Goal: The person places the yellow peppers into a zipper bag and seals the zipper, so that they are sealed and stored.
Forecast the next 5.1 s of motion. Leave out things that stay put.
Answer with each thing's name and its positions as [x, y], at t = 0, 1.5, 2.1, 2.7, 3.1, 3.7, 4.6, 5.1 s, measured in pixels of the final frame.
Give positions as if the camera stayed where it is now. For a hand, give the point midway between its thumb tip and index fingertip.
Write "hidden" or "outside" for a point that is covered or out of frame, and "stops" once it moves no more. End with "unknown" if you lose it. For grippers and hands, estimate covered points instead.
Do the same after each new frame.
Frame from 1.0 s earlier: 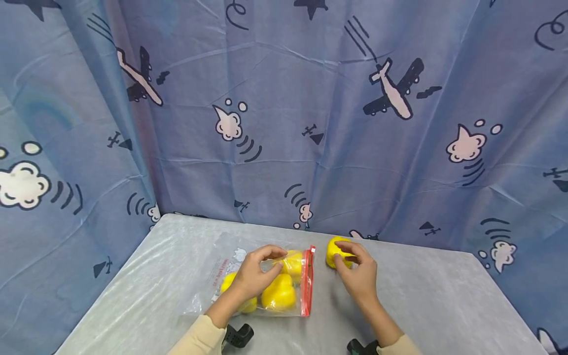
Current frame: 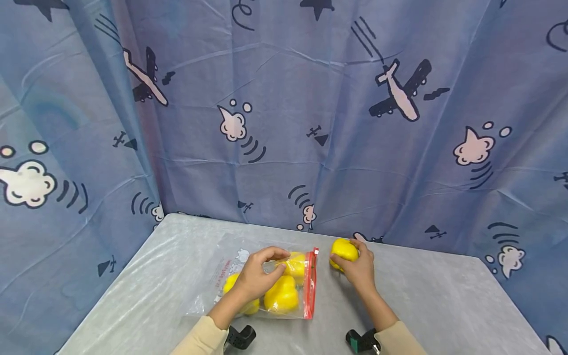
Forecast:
yellow bell pepper: [344, 255] [336, 276] [334, 275] [329, 280] [318, 277] [307, 274] [302, 271] [301, 271]
yellow bell pepper: [294, 266] [294, 266] [294, 266] [294, 266] [284, 261] [272, 259] [267, 258] [266, 257]
right hand: [352, 248] [357, 267] [353, 265] [349, 269] [337, 268] [328, 269] stops

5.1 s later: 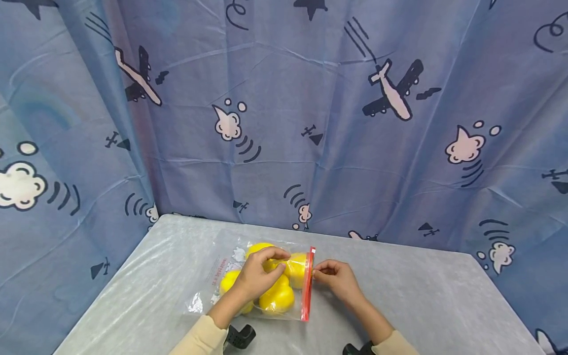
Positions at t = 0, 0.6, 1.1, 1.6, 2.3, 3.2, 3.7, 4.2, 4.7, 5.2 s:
yellow bell pepper: [296, 270] [291, 268] [285, 266] [284, 260] stops
yellow bell pepper: [262, 256] [257, 253] [253, 252] [249, 244] stops
left hand: [297, 260] [299, 260] [298, 260] [298, 260] [299, 259] [310, 228] [315, 238] stops
right hand: [322, 272] [316, 269] [310, 273] [310, 273] [329, 260] [323, 253] [322, 251] [320, 247] stops

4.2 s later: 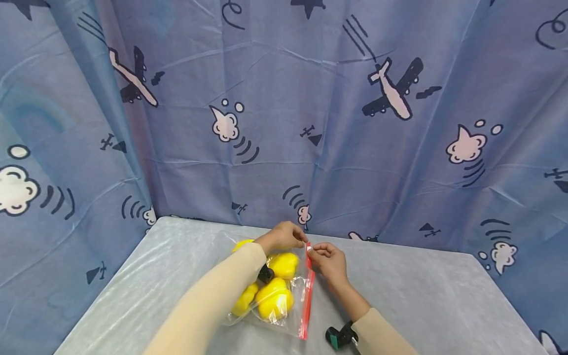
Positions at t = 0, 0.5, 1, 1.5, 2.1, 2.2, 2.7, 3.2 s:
left hand: [315, 244] [315, 245] [315, 243] [317, 240] [317, 233] [316, 232] stops
right hand: [320, 249] [318, 248] [318, 248] [319, 248] [319, 249] [318, 251] [318, 263] [317, 277]

